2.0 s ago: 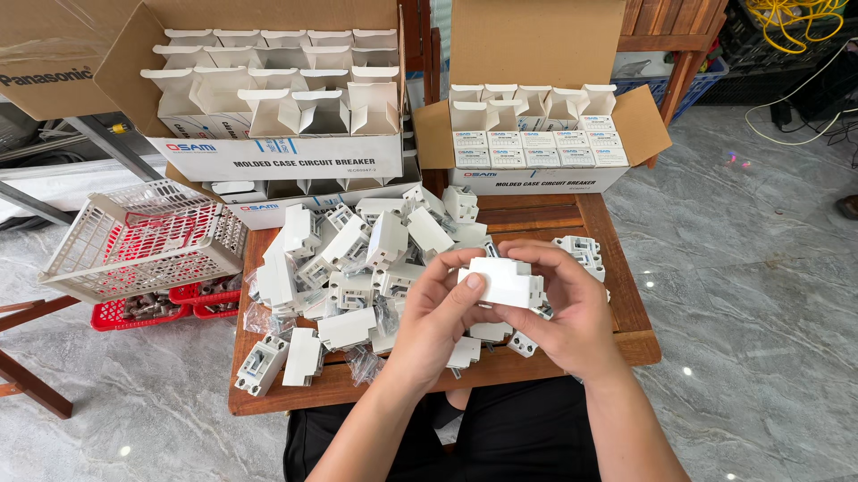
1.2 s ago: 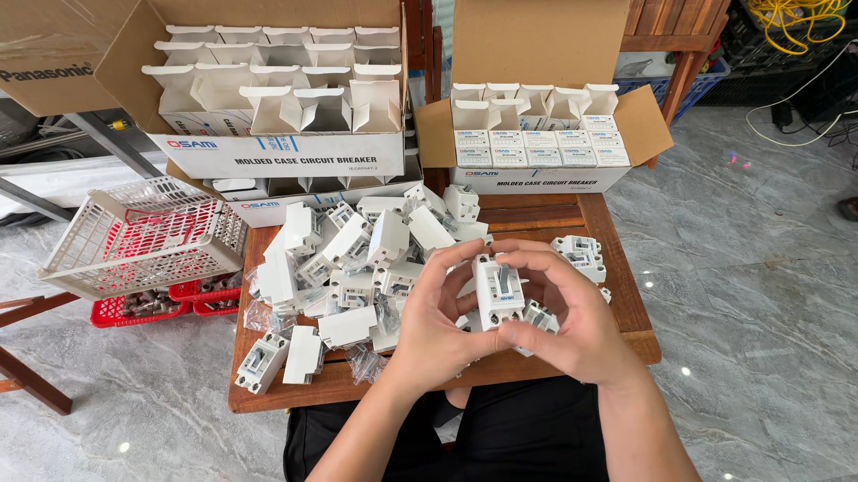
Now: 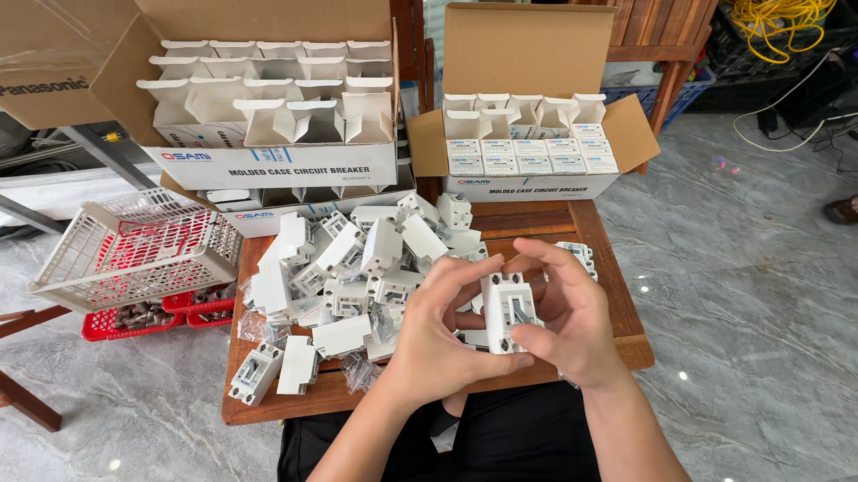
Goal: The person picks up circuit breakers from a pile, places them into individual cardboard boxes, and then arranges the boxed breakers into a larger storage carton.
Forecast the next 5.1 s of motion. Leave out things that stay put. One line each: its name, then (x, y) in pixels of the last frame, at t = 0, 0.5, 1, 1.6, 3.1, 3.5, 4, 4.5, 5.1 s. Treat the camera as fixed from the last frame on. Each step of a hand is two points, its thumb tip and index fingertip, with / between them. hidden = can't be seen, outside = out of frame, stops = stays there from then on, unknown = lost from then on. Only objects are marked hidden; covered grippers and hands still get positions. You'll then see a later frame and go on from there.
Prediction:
white circuit breaker: (509, 312) (507, 290) (455, 280) (461, 287) (539, 271) (572, 270) (561, 265) (539, 292) (474, 306)
small white cardboard box: (499, 123) (499, 123) (499, 123) (500, 113) hidden (524, 292) (522, 301) (517, 309) (464, 312)
left hand: (527, 358)/(505, 262) (527, 344)/(499, 248) (460, 280)/(441, 250) (502, 305)/(458, 259) (544, 291)/(512, 275) (542, 321)/(523, 278) (535, 315)/(522, 291) (533, 333)/(501, 305) (479, 336)/(461, 308)
right hand: (511, 329)/(519, 245) (521, 271)/(516, 259) (523, 149)/(519, 158) (522, 111)/(520, 125) (554, 267)/(537, 305) (582, 266)/(573, 293) (555, 281)/(552, 269) (542, 309)/(548, 264) (544, 248)/(526, 241)

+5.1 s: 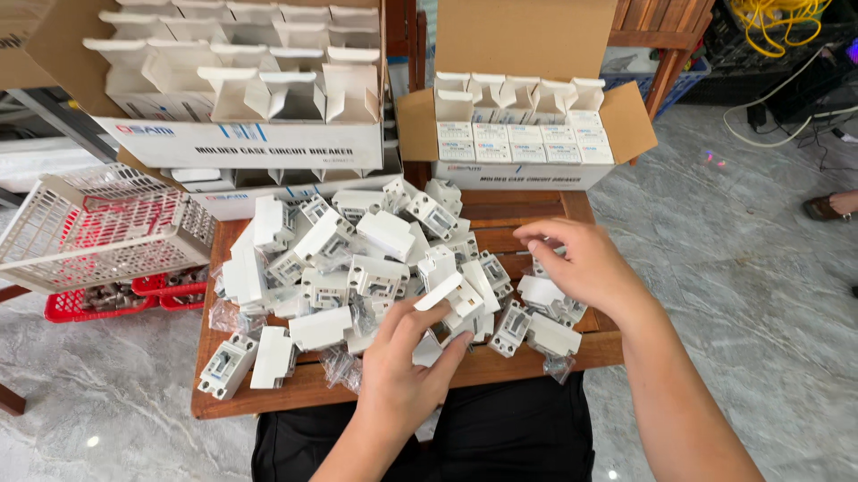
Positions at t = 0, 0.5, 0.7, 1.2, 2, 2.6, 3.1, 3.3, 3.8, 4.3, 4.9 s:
white circuit breaker: (460, 303) (470, 302) (472, 294) (469, 294) (478, 286) (481, 287) (488, 283) (491, 282) hidden hidden hidden
small white cardboard box: (449, 311) (457, 310) (458, 305) (456, 301) (462, 298) (465, 297) (464, 300) (469, 299) (483, 310) (489, 334) (495, 338)
left hand: (464, 334)/(445, 306) (467, 325)/(471, 298) (471, 322)/(468, 309) (472, 317)/(465, 290) (477, 314)/(456, 298) (486, 317)/(458, 295) (472, 332)/(460, 303) (484, 326)/(462, 296) (494, 319)/(485, 291) (501, 327)/(461, 300) (513, 335)/(505, 297)
right hand: (535, 243)/(516, 233) (574, 245)/(554, 244) (530, 257)/(516, 267) (536, 264)/(530, 275) (536, 259)/(543, 270) (515, 297)/(510, 291) (483, 335)/(473, 314) (477, 352)/(476, 319) (496, 334)/(484, 295) (503, 306)/(494, 294) (515, 309)/(498, 292)

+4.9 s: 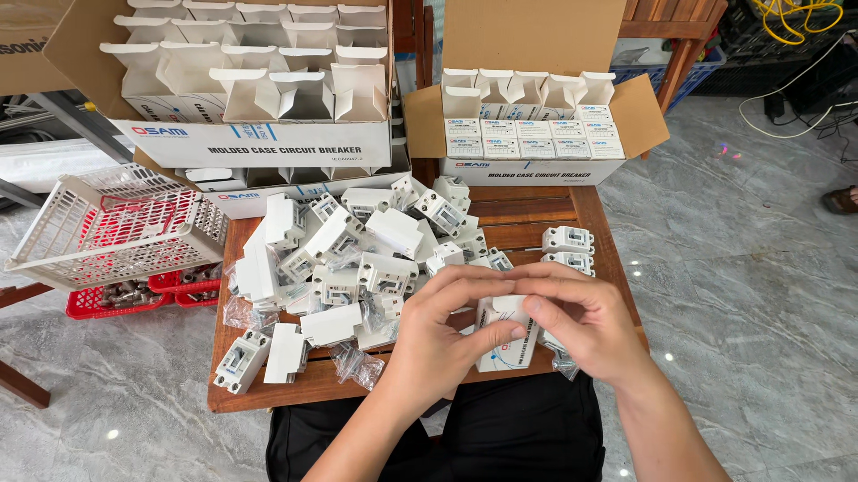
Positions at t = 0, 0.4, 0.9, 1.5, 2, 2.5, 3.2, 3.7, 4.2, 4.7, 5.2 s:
small white cardboard box: (505, 332) (505, 333) (514, 301) (525, 282) (596, 107) (568, 82) (579, 92) (562, 108) stops
white circuit breaker: (568, 240) (568, 240) (568, 240) (568, 240) (568, 240) (568, 240) (568, 240) (568, 240) (572, 236) (566, 216) (457, 264)
left hand: (524, 329)/(516, 291) (515, 314)/(509, 294) (515, 297)/(516, 278) (510, 265)/(534, 266) (602, 111)/(581, 91) (561, 91)/(564, 59) (550, 104)/(559, 81) (546, 124)/(544, 127) (514, 291)/(522, 274) (462, 361)/(470, 353) (448, 276)/(445, 247)
right hand: (526, 304)/(508, 287) (516, 348)/(505, 290) (519, 319)/(514, 286) (531, 307)/(525, 267) (589, 127)/(596, 85) (574, 97)/(580, 65) (578, 103)/(571, 77) (575, 125)/(561, 122) (576, 247)/(562, 227) (559, 236)/(565, 226) (454, 303)/(472, 264)

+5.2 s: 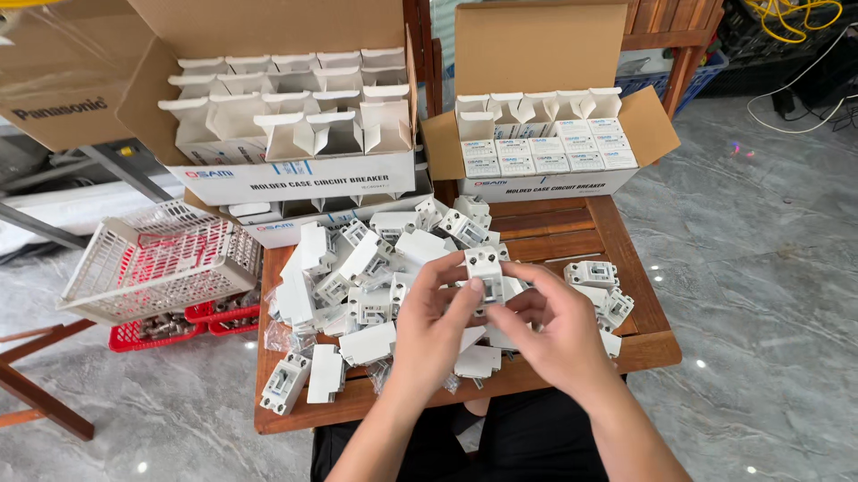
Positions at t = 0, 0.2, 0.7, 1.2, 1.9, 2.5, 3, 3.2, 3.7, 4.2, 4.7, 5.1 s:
white circuit breaker: (484, 274) (496, 288) (499, 294) (495, 302) (504, 300) (511, 295) (521, 306) (518, 302) (509, 302) stops
left hand: (480, 285)/(474, 259) (486, 293)/(478, 265) (503, 319)/(491, 279) (498, 314)/(491, 275) (508, 323)/(484, 266) (521, 338)/(492, 256) (511, 326)/(517, 282) (512, 338)/(500, 263) (520, 322)/(506, 275) (508, 317)/(492, 278) (499, 310)/(490, 277) (487, 309)/(500, 279)
right hand: (486, 312)/(500, 273) (506, 310)/(503, 265) (529, 308)/(493, 263) (500, 347)/(497, 263) (509, 325)/(510, 275) (516, 327)/(517, 260) (543, 305)/(500, 272) (526, 332)/(511, 258) (521, 343)/(503, 269) (519, 322)/(527, 275) (509, 320)/(521, 280) (508, 321)/(521, 275)

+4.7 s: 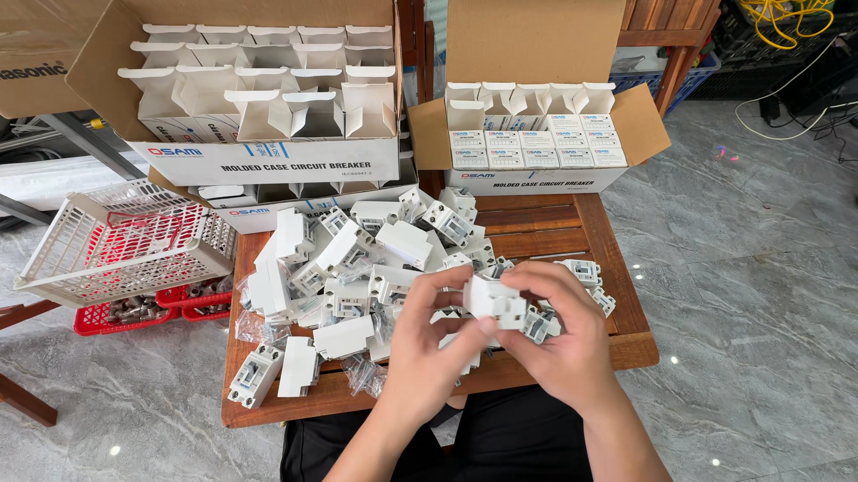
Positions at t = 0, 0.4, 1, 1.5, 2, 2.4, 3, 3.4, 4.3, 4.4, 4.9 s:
white circuit breaker: (495, 303) (491, 300) (500, 299) (489, 292) (478, 296) (467, 293) (475, 310) (477, 312) (480, 332) (476, 328) (464, 296)
left hand: (481, 311)/(474, 276) (469, 311)/(484, 279) (482, 304)/(464, 267) (472, 300)/(472, 269) (486, 311)/(479, 267) (444, 279)/(470, 262) (447, 286)/(484, 284) (445, 284)/(491, 299) (461, 316)/(474, 311) (460, 323)/(466, 313) (471, 297)/(447, 289)
right hand: (492, 321)/(505, 281) (490, 323)/(506, 275) (495, 315)/(505, 274) (490, 316)/(515, 259) (479, 311)/(502, 274) (472, 320)/(505, 287) (465, 347)/(483, 326) (465, 343)/(479, 333) (482, 354)/(455, 295) (468, 356)/(451, 306) (491, 215)/(482, 201)

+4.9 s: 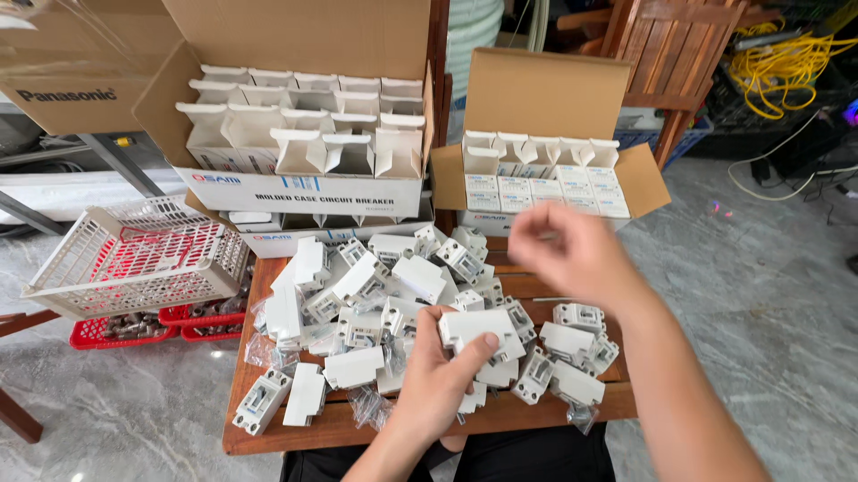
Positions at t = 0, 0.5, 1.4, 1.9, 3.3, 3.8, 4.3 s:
white circuit breaker: (480, 335) (468, 348) (583, 281) (593, 306) (575, 288) (550, 265) (536, 242)
small white cardboard box: (481, 161) (479, 154) (580, 263) (598, 293) (580, 287) (553, 259) (535, 238)
white circuit breaker: (579, 317) (579, 317) (579, 317) (579, 317) (579, 317) (579, 317) (550, 331)
left hand: (488, 336)/(462, 326) (474, 351)/(466, 338) (578, 302)/(564, 253) (583, 319)/(582, 276) (594, 327)/(580, 241) (575, 295)/(548, 264) (544, 272)/(529, 245)
right hand: (510, 259)/(502, 245) (503, 157)/(503, 172) (567, 269)/(571, 276) (592, 269)/(594, 288) (601, 265)/(595, 285) (612, 269)/(603, 279) (536, 343)/(548, 331)

